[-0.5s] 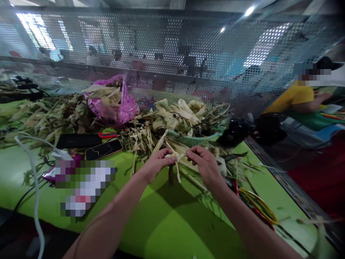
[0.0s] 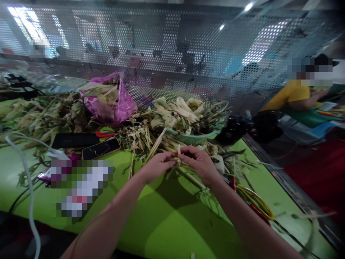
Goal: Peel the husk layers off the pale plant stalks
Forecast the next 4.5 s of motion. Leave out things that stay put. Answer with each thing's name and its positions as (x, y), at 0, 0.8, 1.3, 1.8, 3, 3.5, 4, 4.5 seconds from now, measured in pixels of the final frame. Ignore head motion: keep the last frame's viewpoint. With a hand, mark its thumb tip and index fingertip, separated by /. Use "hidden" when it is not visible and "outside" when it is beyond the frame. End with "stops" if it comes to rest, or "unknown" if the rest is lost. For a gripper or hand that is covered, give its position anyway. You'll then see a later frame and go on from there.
left hand: (181, 163)/(184, 159) (175, 154)/(171, 151) (172, 156)/(173, 155) (170, 156)/(178, 153) (172, 151)/(177, 149) (171, 150)/(171, 154) (175, 153)/(179, 153) (179, 157)/(185, 154)
right hand: (180, 155)/(179, 154) (181, 151)/(182, 154) (180, 153)/(180, 150) (180, 151)/(178, 153) (175, 158)/(180, 163) (176, 158)/(180, 162) (179, 154)/(181, 157) (180, 155)/(179, 151)

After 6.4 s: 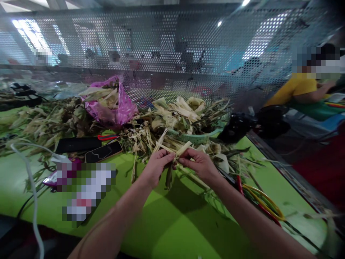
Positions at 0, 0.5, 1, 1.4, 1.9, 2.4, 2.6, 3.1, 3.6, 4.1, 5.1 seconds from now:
pale plant stalk with husk strips: (175, 158) (177, 157) (182, 161) (180, 161) (181, 165) (168, 150) (170, 151) (169, 152) (169, 154) (169, 153) (174, 153)
left hand: (177, 154)/(176, 157) (179, 154)/(184, 154) (186, 164)/(191, 157) (184, 166)/(188, 163) (187, 168)/(189, 169) (170, 148)/(172, 147) (173, 150)/(174, 147) (170, 150)/(172, 151) (173, 152)/(175, 154) (172, 149)/(175, 151) (175, 153)/(177, 155)
right hand: (178, 159)/(181, 162) (182, 154)/(181, 154) (182, 154)/(184, 156) (180, 158)/(179, 156) (181, 157)/(182, 158) (174, 160)/(174, 161) (171, 163)/(173, 168) (172, 160)/(172, 166) (166, 167)/(165, 173) (176, 157)/(175, 155) (181, 154)/(180, 156)

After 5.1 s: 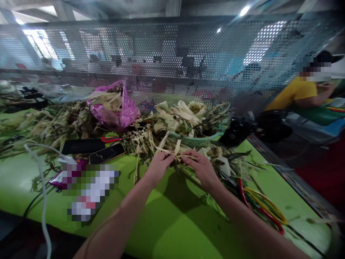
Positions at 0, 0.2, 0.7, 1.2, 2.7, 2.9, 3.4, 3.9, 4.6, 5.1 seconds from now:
left hand: (177, 155)/(179, 158) (180, 158)/(181, 162) (182, 161)/(185, 162) (182, 161)/(184, 165) (183, 159)/(185, 160) (185, 161)/(185, 160) (175, 156)/(173, 160) (182, 166)/(186, 162) (179, 156)/(183, 155) (179, 163)/(181, 164)

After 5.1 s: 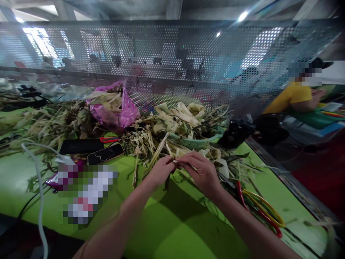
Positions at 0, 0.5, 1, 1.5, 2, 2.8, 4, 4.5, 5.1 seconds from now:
pale plant stalk with husk strips: (174, 162) (178, 161) (172, 167) (175, 162) (178, 162) (180, 163) (178, 162) (178, 162) (180, 158)
left hand: (178, 164)/(180, 166) (180, 164)/(183, 171) (179, 162)/(180, 165) (178, 159)/(175, 165) (176, 165)/(178, 165) (180, 164)/(183, 165) (178, 164)/(182, 165) (176, 163)/(182, 164) (181, 161)/(179, 155)
right hand: (182, 163)/(176, 161) (181, 163)/(179, 155) (181, 165)/(178, 162) (181, 163)/(178, 165) (184, 164)/(183, 168) (186, 164)/(186, 168) (184, 163)/(183, 166) (185, 161)/(182, 163) (183, 164)/(180, 151)

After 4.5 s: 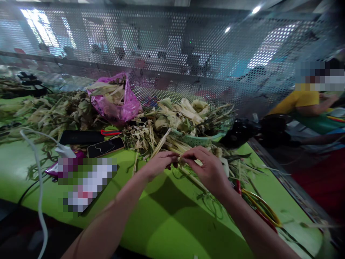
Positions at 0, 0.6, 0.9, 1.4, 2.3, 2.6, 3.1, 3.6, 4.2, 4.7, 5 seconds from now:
scissors with red and yellow handles: (247, 197) (247, 197) (247, 197) (247, 197) (247, 197) (247, 197) (247, 197) (247, 197) (247, 204) (247, 201) (275, 215)
left hand: (177, 159)/(183, 160) (183, 157)/(180, 151) (182, 158)/(177, 158) (176, 160)/(177, 158) (180, 160)/(178, 158) (182, 155)/(183, 156) (179, 154)/(181, 157) (180, 154)/(180, 158) (179, 155)/(177, 158) stops
right hand: (187, 158)/(183, 159) (184, 160)/(182, 147) (183, 160)/(181, 151) (185, 161)/(182, 152) (186, 160)/(184, 153) (184, 158)/(184, 157) (186, 155)/(187, 158) (208, 151)/(208, 147) (250, 208)/(247, 198) (259, 213)/(250, 192) (271, 211)/(264, 189)

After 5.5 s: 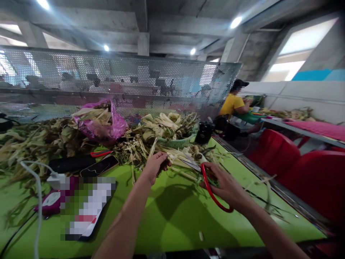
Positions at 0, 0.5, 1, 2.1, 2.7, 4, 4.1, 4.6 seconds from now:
pale plant stalk with husk strips: (167, 160) (169, 161) (171, 160) (179, 166) (179, 166) (178, 162) (178, 162) (182, 163)
scissors with red and yellow handles: (208, 178) (194, 172) (195, 171) hidden (221, 174) stops
left hand: (169, 154)/(168, 158) (171, 156)/(171, 160) (173, 156)/(173, 161) (183, 166)/(178, 167) (184, 166)/(182, 169) (180, 161)/(178, 165) (179, 160)/(177, 165) (182, 163)/(181, 167)
right hand: (202, 183)/(201, 166) (193, 176)/(191, 164) (194, 175)/(192, 166) (181, 163)/(182, 164) (182, 153)/(183, 155) (183, 162)/(184, 167) (184, 161)/(185, 166) (187, 159)/(185, 160)

